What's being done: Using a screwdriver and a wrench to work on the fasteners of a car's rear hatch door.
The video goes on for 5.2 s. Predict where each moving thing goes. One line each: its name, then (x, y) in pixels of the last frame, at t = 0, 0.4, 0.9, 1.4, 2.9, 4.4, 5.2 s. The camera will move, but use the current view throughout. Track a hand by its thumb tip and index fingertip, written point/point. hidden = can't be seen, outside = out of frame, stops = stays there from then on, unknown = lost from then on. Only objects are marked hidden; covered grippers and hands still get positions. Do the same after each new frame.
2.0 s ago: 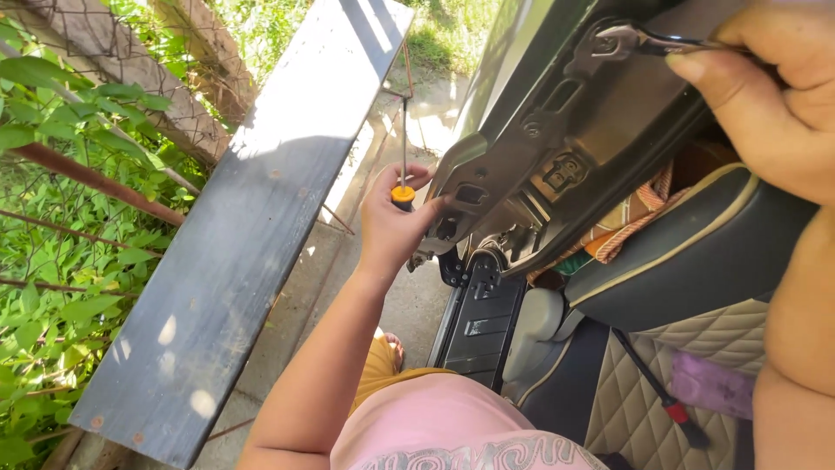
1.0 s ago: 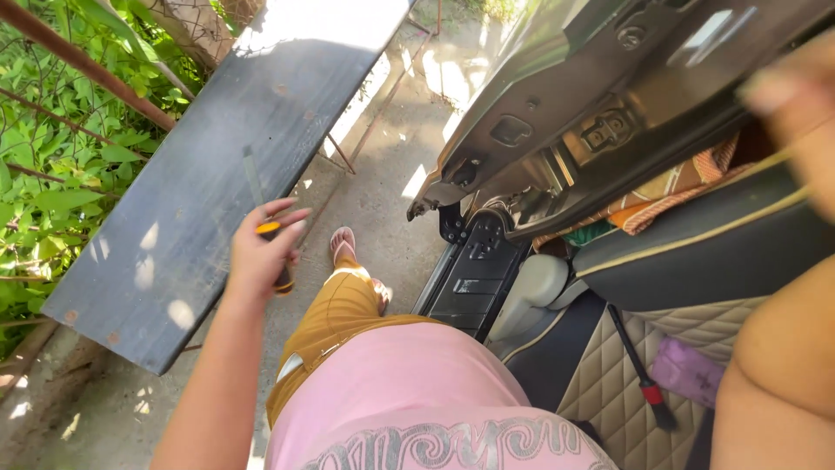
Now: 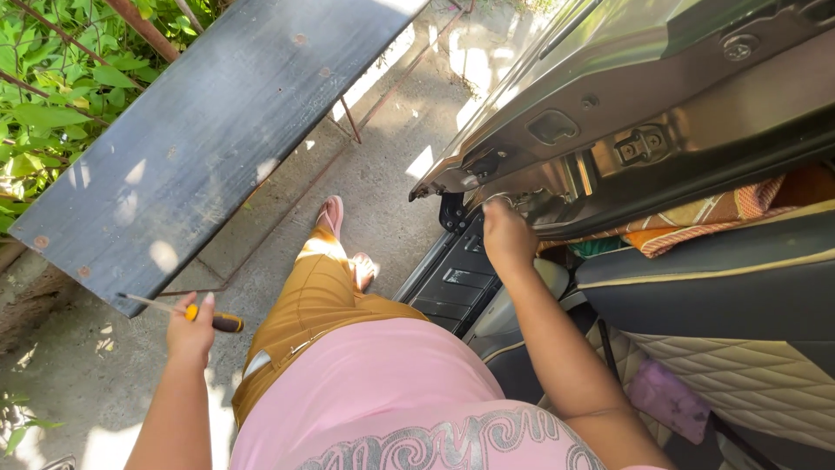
screwdriver with yellow and black handle: (187, 312) (197, 349) (252, 273) (454, 230) (351, 222) (260, 237) (263, 226)
small silver wrench: (490, 227) (486, 239) (561, 188) (432, 268) (333, 230) (244, 244) (246, 235)
black brush with red collar: (608, 352) (608, 352) (608, 352) (608, 352) (608, 352) (520, 252) (600, 254)
left hand: (215, 295)/(196, 295) (215, 347)/(212, 348) (273, 289)/(270, 274) (454, 235)/(453, 205) (347, 200)/(368, 196) (265, 216)/(280, 209) (264, 208)/(278, 200)
right hand: (487, 211)/(489, 217) (484, 221)/(505, 241) (555, 182)/(577, 165) (442, 289)/(446, 281) (561, 327)/(560, 324) (514, 251)/(513, 252) (599, 244)/(596, 249)

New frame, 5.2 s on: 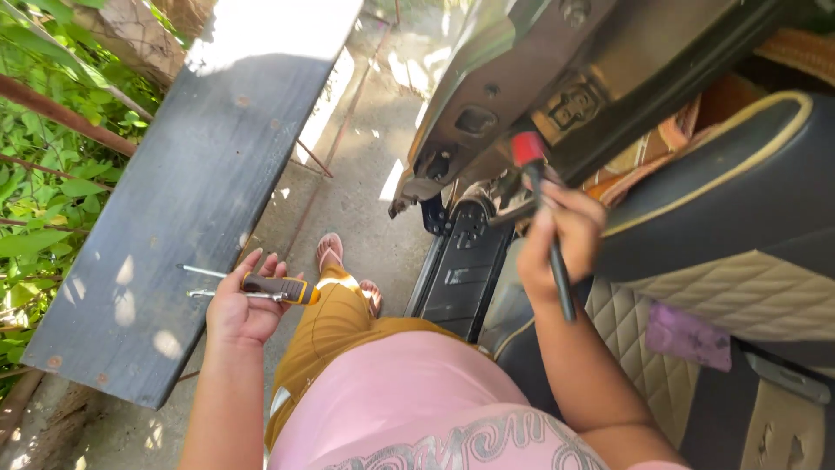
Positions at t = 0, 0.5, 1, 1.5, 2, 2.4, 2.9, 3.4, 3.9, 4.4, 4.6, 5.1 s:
screwdriver with yellow and black handle: (250, 282) (218, 295) (215, 292) (215, 297) (222, 279) (197, 300) (181, 305) (183, 283) (187, 235) (243, 137) (277, 147) (230, 113)
small silver wrench: (237, 295) (206, 311) (205, 307) (204, 311) (212, 292) (186, 317) (169, 322) (174, 297) (176, 248) (219, 142) (254, 147) (210, 105)
black brush with red collar: (545, 215) (484, 232) (432, 244) (466, 230) (444, 220) (446, 216) (420, 236) (417, 213) (445, 224) (411, 267) (441, 246) (442, 223)
left hand: (246, 265)/(258, 253) (216, 278)/(227, 265) (215, 276)/(226, 263) (214, 278)/(224, 266) (219, 263)/(230, 249) (192, 285)/(201, 271) (175, 288)/(184, 275) (182, 266)/(191, 254) (185, 219)/(196, 211) (257, 124)/(275, 125) (297, 143)/(313, 155) (257, 114)/(274, 135)
right hand: (545, 206)/(545, 211) (481, 232)/(483, 231) (427, 250)/(427, 247) (459, 236)/(461, 228) (435, 232)/(438, 231) (442, 223)/(446, 227) (420, 242)/(422, 242) (411, 221)/(415, 216) (437, 229)/(441, 221) (405, 263)/(400, 261) (428, 247)/(434, 241) (450, 219)/(441, 224)

